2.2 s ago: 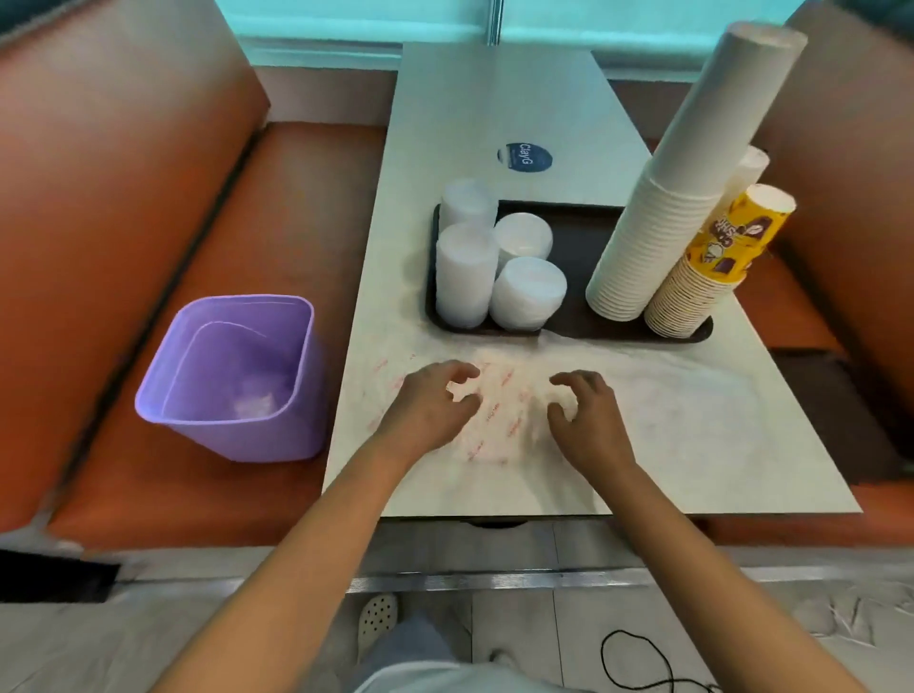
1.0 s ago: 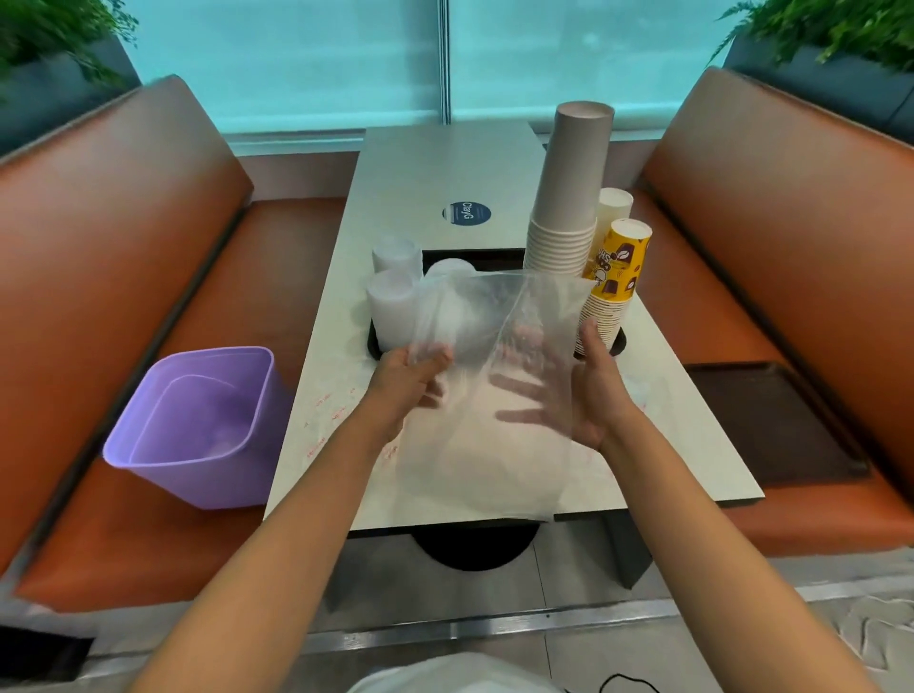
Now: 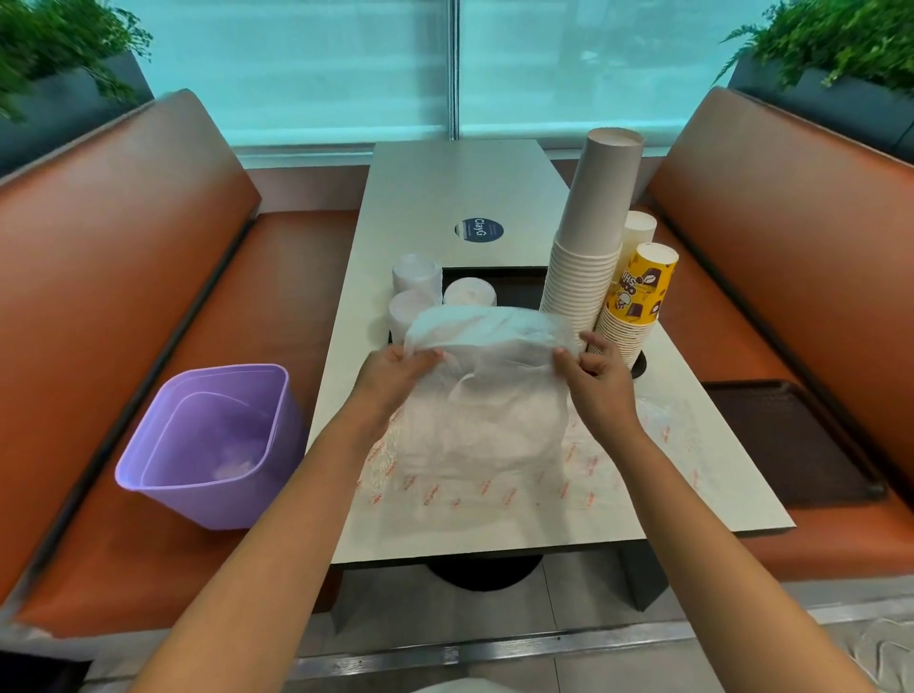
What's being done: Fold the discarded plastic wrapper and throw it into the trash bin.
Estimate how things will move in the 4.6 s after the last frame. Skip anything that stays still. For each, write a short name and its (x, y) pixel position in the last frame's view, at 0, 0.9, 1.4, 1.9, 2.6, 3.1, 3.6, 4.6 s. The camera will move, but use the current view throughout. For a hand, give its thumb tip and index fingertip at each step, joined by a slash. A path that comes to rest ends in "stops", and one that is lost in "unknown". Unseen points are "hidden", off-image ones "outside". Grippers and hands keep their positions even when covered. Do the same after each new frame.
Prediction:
frosted white plastic wrapper: (486, 389) (510, 395) (509, 373) (519, 373) (518, 367) (512, 378) (513, 405) (513, 369)
left hand: (441, 354)/(441, 349) (466, 316)/(426, 277) (481, 314)/(476, 289) (494, 332)/(493, 316) (482, 359)/(496, 332) (478, 374)/(486, 355) (479, 365)/(487, 360) (502, 342)/(476, 313)
right hand: (554, 349)/(553, 380) (537, 320)/(536, 324) (583, 283)/(543, 286) (569, 298)/(559, 313) (536, 374)/(530, 351) (534, 370)/(524, 356) (530, 384)/(530, 381) (508, 383)/(513, 353)

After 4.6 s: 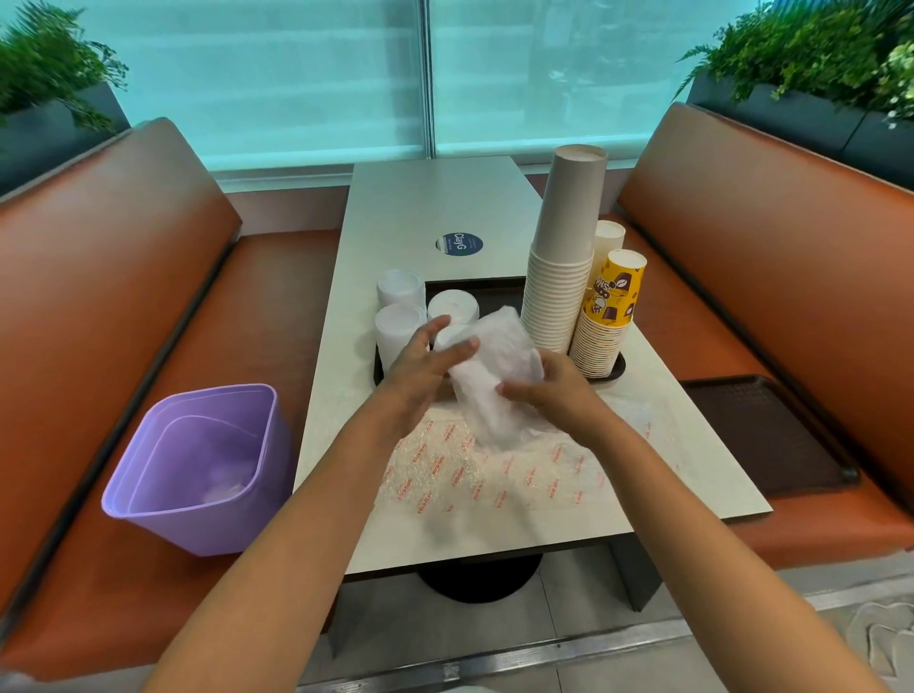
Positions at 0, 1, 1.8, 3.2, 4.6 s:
frosted white plastic wrapper: (497, 374) (510, 390) (507, 364) (511, 385) (508, 384)
left hand: (485, 348)/(459, 323) (492, 380)/(490, 372) (472, 326)/(478, 336) (451, 340)/(484, 350) (485, 377)/(496, 353)
right hand: (493, 387)/(496, 359) (516, 344)/(517, 342) (560, 328)/(552, 351) (528, 363)/(526, 374) (512, 374)/(509, 358)

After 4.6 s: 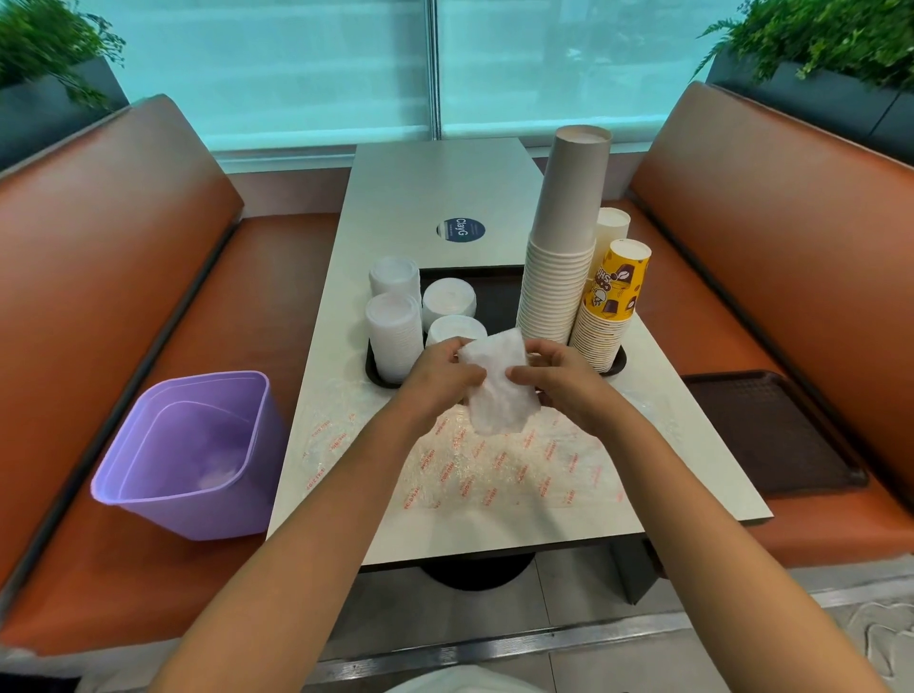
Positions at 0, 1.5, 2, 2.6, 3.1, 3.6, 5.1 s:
frosted white plastic wrapper: (498, 380) (498, 368) (511, 368) (500, 374) (503, 368) stops
left hand: (474, 373)/(487, 348) (502, 384)/(485, 348) (510, 371)/(509, 363) (494, 366)/(491, 347) (498, 354)/(486, 333) (492, 381)/(493, 343) (498, 374)/(505, 341)
right hand: (503, 371)/(500, 353) (499, 379)/(505, 353) (515, 370)/(523, 350) (506, 383)/(505, 369) (509, 383)/(513, 352) (507, 385)/(507, 349) (507, 387)/(513, 342)

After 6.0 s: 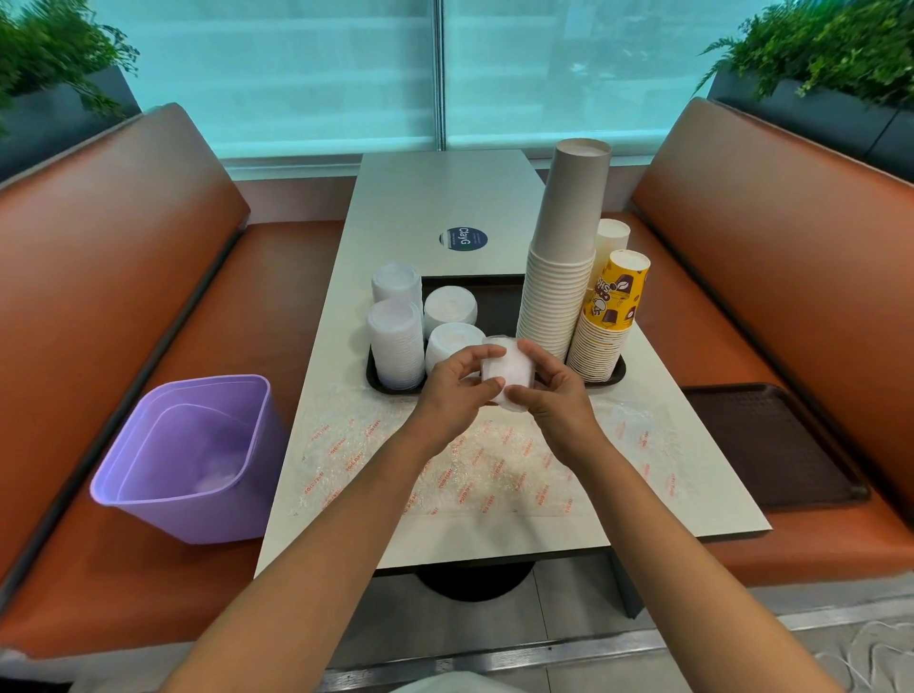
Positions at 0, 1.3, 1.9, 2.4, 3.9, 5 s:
frosted white plastic wrapper: (507, 370) (375, 393) (195, 447) (244, 457) (217, 464) hidden
left hand: (503, 383)/(507, 352) (352, 419)/(353, 387) (173, 450)/(175, 440) (244, 460)/(252, 456) (340, 443)/(338, 422) (318, 417)/(323, 396)
right hand: (504, 393)/(514, 344) (434, 423)/(430, 401) (219, 435)/(237, 410) (248, 466)/(254, 442) (439, 465)/(446, 439) (494, 484)/(497, 476)

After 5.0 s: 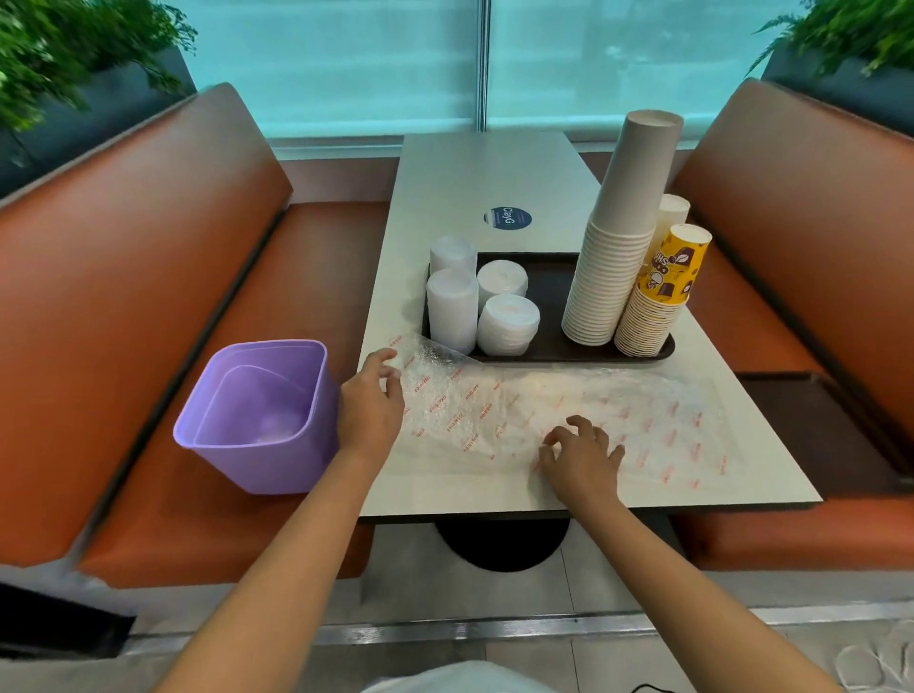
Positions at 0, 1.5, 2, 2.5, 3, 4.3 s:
clear plastic wrapper: (528, 404) (498, 347) (507, 333) (518, 321) (516, 329) (522, 314)
left hand: (389, 371)/(392, 352) (474, 328)/(478, 319) (461, 289)/(472, 298) (469, 250)/(486, 283) (490, 303)/(494, 296) (490, 249)/(460, 225)
right hand: (547, 444)/(548, 438) (528, 354)/(526, 338) (547, 320)/(543, 331) (571, 289)/(562, 303) (590, 281)/(628, 270) (563, 271)/(557, 273)

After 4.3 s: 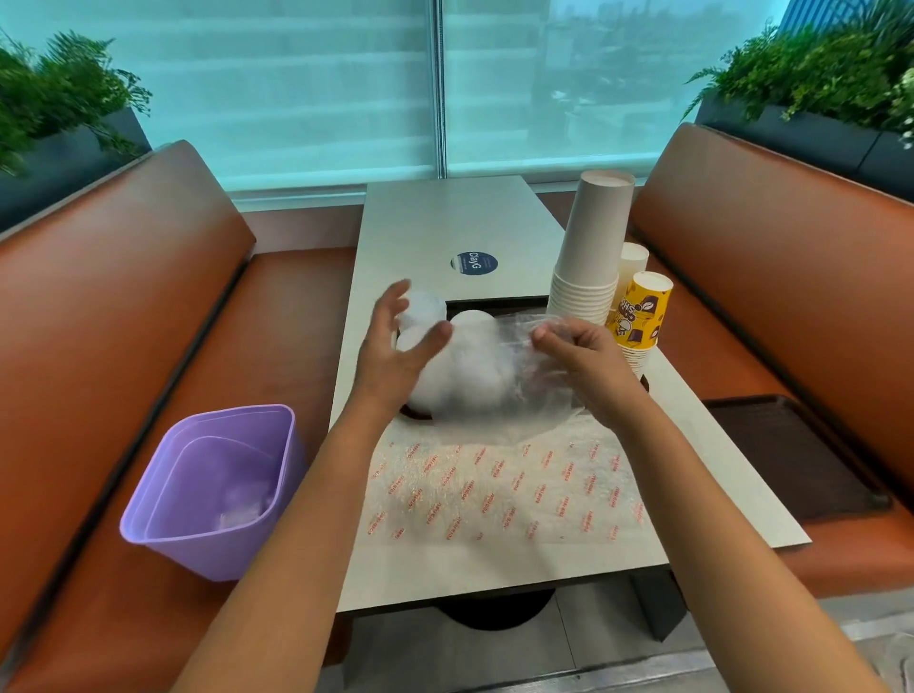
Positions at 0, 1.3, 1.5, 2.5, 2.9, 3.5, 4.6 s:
clear plastic wrapper: (497, 379) (484, 386) (487, 384) (532, 410) (526, 413) (513, 414) (523, 380)
left hand: (459, 321)/(427, 293) (444, 345)/(450, 342) (437, 344)/(445, 340) (554, 371)/(549, 352) (539, 362)/(539, 360) (517, 328)/(513, 324) (490, 388)/(498, 388)
right hand: (534, 335)/(528, 339) (540, 362)/(539, 345) (540, 364)/(553, 333) (529, 388)/(540, 339) (531, 384)/(535, 354) (533, 372)/(535, 385) (560, 354)/(543, 351)

